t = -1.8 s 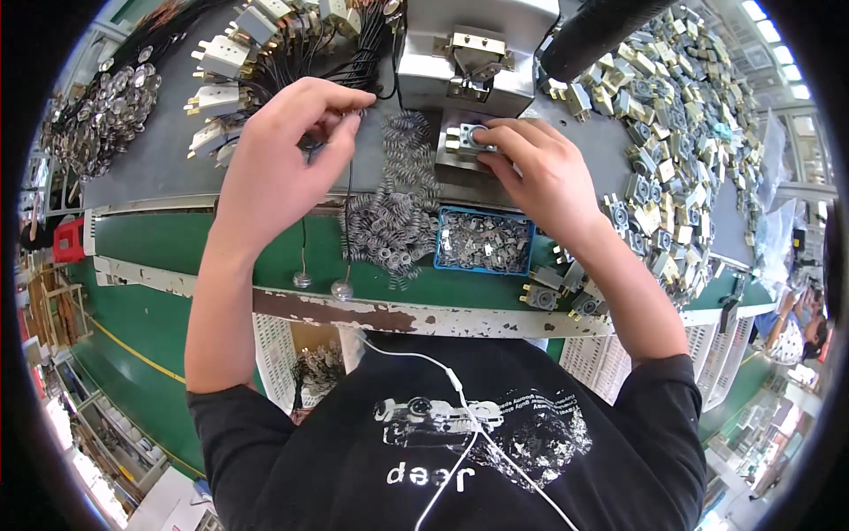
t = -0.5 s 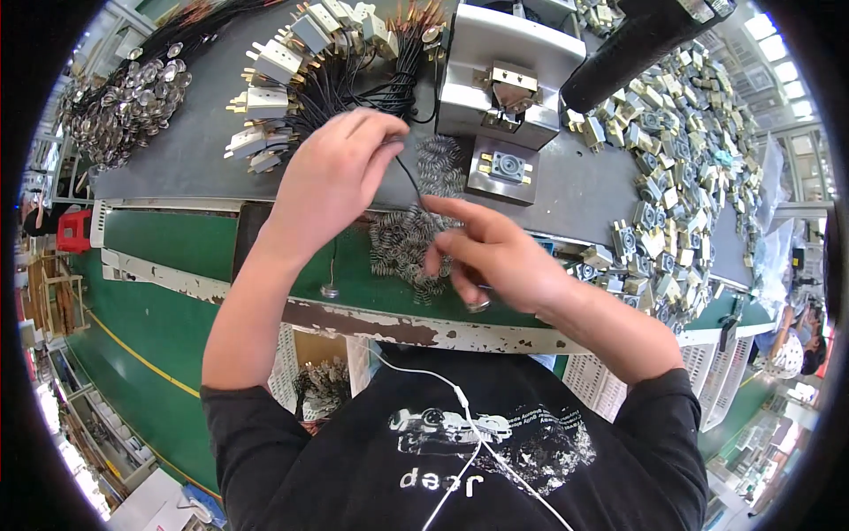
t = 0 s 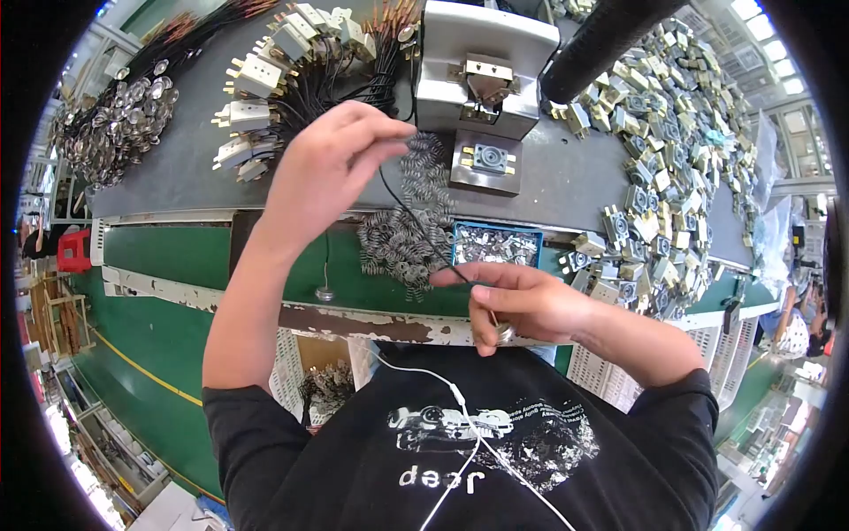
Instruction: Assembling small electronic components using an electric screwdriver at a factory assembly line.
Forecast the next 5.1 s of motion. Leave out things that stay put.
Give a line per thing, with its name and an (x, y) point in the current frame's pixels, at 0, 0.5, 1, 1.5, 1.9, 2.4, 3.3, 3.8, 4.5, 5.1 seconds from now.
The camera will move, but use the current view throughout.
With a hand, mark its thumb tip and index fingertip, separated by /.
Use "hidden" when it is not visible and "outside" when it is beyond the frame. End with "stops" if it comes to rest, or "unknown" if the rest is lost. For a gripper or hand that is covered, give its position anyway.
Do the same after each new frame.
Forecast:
black wire with round metal disc: (503, 332) (493, 327) (479, 230) (538, 221) (517, 199) (492, 206) (494, 217) (496, 221) (501, 148) (484, 159)
black electric screwdriver: (604, 37) (604, 37) (604, 37) (604, 37) (604, 37) (604, 37) (604, 37) (604, 37) (604, 37) (592, 63)
left hand: (398, 154)/(398, 137) (479, 162)/(475, 154) (474, 232)/(484, 204) (459, 217)/(482, 201) (442, 199)/(454, 186) (429, 203)/(438, 188) (456, 219)/(445, 206) (467, 227)/(442, 215) (480, 160)/(492, 134) (471, 169)/(474, 146)
right hand: (471, 282)/(432, 282) (468, 289)/(431, 288) (509, 261)/(493, 229) (533, 234)/(528, 190) (522, 195)/(491, 178) (514, 211)/(496, 174) (502, 222)/(478, 188) (503, 229)/(486, 196) (559, 167)/(561, 122) outside

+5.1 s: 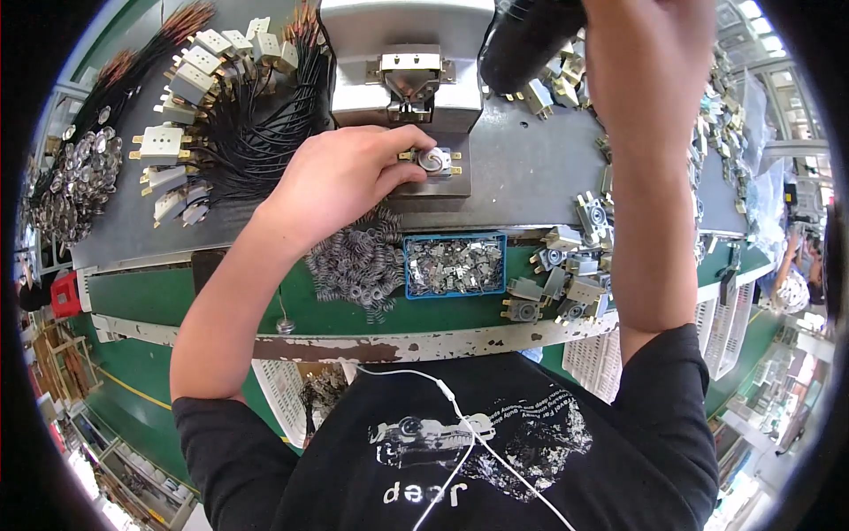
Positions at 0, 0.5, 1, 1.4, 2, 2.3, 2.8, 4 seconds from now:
black electric screwdriver: (537, 33) (545, 3) outside outside (571, 7) (569, 20) (550, 24) (568, 28)
left hand: (417, 173)/(418, 146) (419, 174)/(420, 150) (421, 171)/(420, 146) (421, 173)/(424, 147) (424, 172)/(429, 144) (421, 173)/(422, 144) (423, 173)/(422, 146) (440, 280)/(439, 274)

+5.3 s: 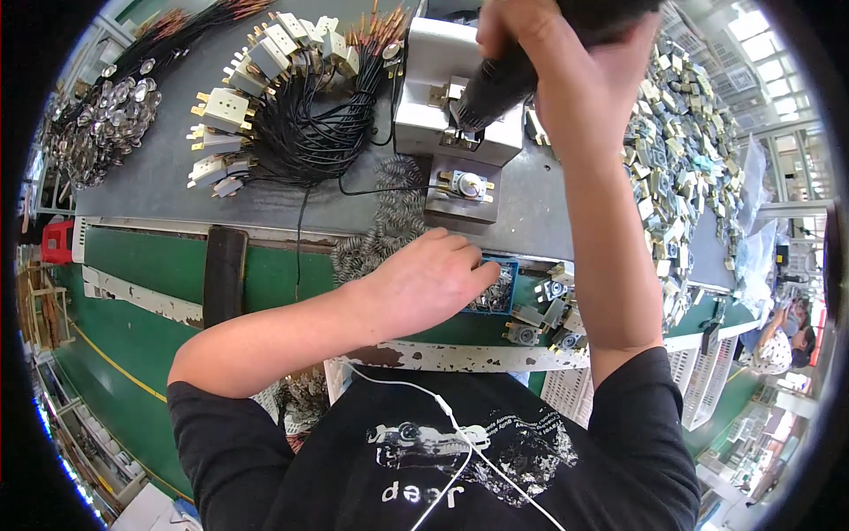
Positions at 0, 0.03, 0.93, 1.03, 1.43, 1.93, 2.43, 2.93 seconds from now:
grey thermostat housing with brass terminals: (466, 187) (466, 187) (466, 187) (466, 187) (466, 187) (466, 187) (466, 187) (469, 208)
black wire with round metal disc: (470, 183) (470, 183) (470, 183) (470, 183) (470, 183) (470, 183) (470, 183) (461, 202)
black electric screwdriver: (557, 33) (538, 34) (603, 89) (596, 91) (539, 75) (528, 78) (548, 80) (663, 83)
left hand: (465, 286)/(473, 275) (464, 286)/(474, 274) (448, 195)/(442, 187) (444, 194)/(441, 185) (439, 197)/(435, 190) (445, 199)/(436, 173) (442, 198)/(436, 172) (449, 218)/(465, 194)
right hand: outside outside (529, 16)/outside (518, 42)/(658, 11) (458, 48)/outside (445, 59)/outside (517, 65)/(580, 10) (632, 39)/(654, 33)

